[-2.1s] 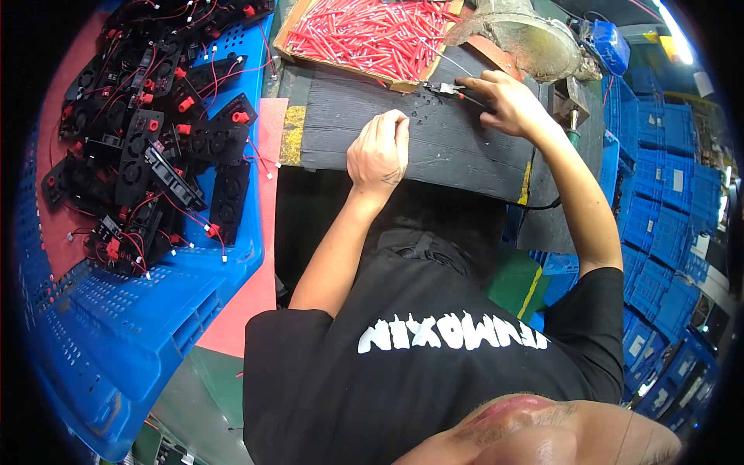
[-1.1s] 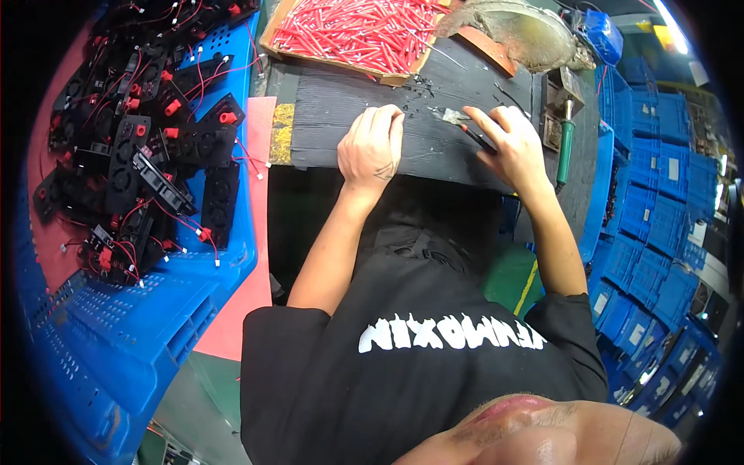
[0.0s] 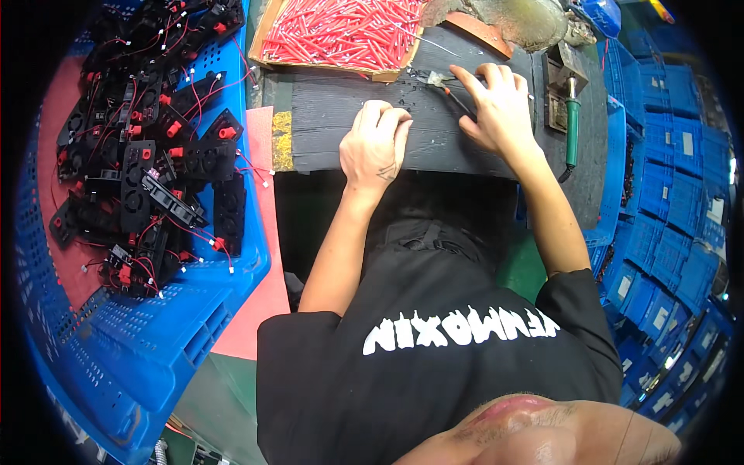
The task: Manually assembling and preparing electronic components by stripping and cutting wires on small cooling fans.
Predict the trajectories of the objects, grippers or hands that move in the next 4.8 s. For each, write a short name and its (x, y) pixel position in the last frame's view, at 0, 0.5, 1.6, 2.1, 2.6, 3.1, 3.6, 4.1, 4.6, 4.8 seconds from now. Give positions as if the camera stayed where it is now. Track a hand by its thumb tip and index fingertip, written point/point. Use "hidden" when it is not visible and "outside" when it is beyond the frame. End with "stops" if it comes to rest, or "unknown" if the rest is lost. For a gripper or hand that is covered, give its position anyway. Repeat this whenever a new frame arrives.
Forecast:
cutting pliers with black and orange handles: (449, 87) (439, 77) (444, 80) (444, 78) (451, 89) (441, 118) (454, 86) (441, 79) stops
left hand: (409, 123)/(406, 117) (400, 118)/(397, 115) (396, 116)/(396, 110) (392, 116)/(393, 109) (395, 116)/(394, 106) (402, 119)/(401, 109) (405, 119)/(402, 111) (409, 122)/(407, 115) stops
right hand: (467, 115)/(455, 67) (459, 101)/(447, 60) (457, 104)/(447, 73) (458, 82)/(445, 59) (472, 116)/(453, 78) (466, 138)/(438, 98) (476, 109)/(454, 67) (463, 100)/(450, 65) (468, 82)/(445, 60) (464, 78)/(455, 67)

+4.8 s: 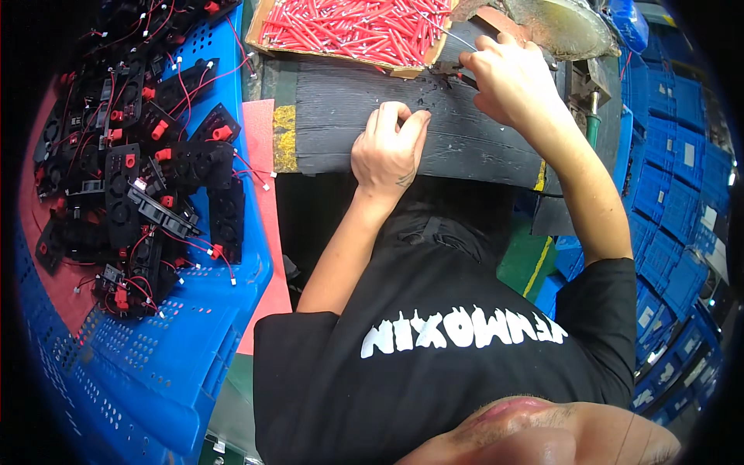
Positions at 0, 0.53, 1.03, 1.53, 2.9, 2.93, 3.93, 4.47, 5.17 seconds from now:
cutting pliers with black and orange handles: (460, 74) (467, 73) (465, 79) (472, 97) (464, 71) (463, 70) (461, 124) (463, 138) (480, 202)
small black electronic component: hidden hidden hidden hidden hidden hidden (424, 109) (417, 113) (405, 110)
left hand: (424, 122)/(424, 115) (424, 120)/(423, 114) (424, 119)/(422, 113) (425, 120)/(425, 114) (420, 118)/(419, 112) (420, 117)/(419, 112) (422, 116)/(416, 108) (417, 122)/(410, 114) (397, 122)/(397, 104)
right hand: (487, 78)/(477, 64) (486, 96)/(467, 61) (478, 104)/(463, 64) (476, 123)/(474, 80) (479, 96)/(472, 58) (479, 95)/(470, 56) (476, 146)/(466, 110) (476, 150)/(471, 120) (483, 221)/(490, 189)

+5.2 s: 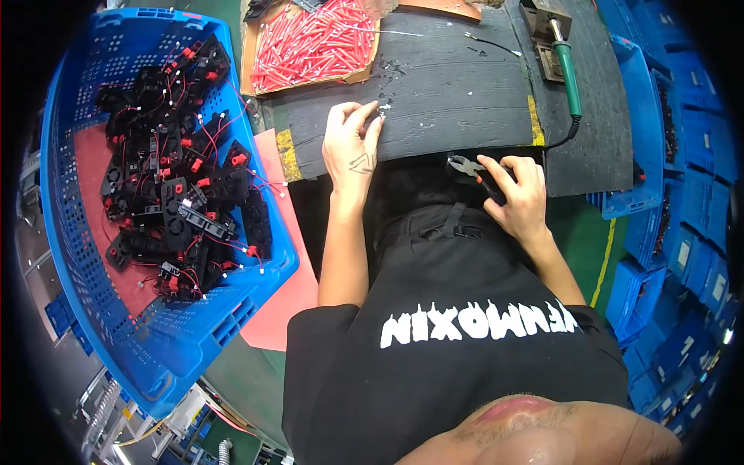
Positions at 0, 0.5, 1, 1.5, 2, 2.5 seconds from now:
cutting pliers with black and orange handles: (481, 174) (491, 191) (497, 201) (505, 207) (505, 210) (535, 208)
left hand: (380, 120)/(373, 105) (381, 119)/(381, 103) (381, 116)/(381, 112) (371, 114)/(370, 106) (341, 114)/(337, 104) outside
right hand: (494, 194)/(484, 158) (502, 209)/(496, 176) (503, 218)/(503, 185) (509, 224)/(513, 193) (510, 226)/(514, 195) (535, 225)/(546, 194)

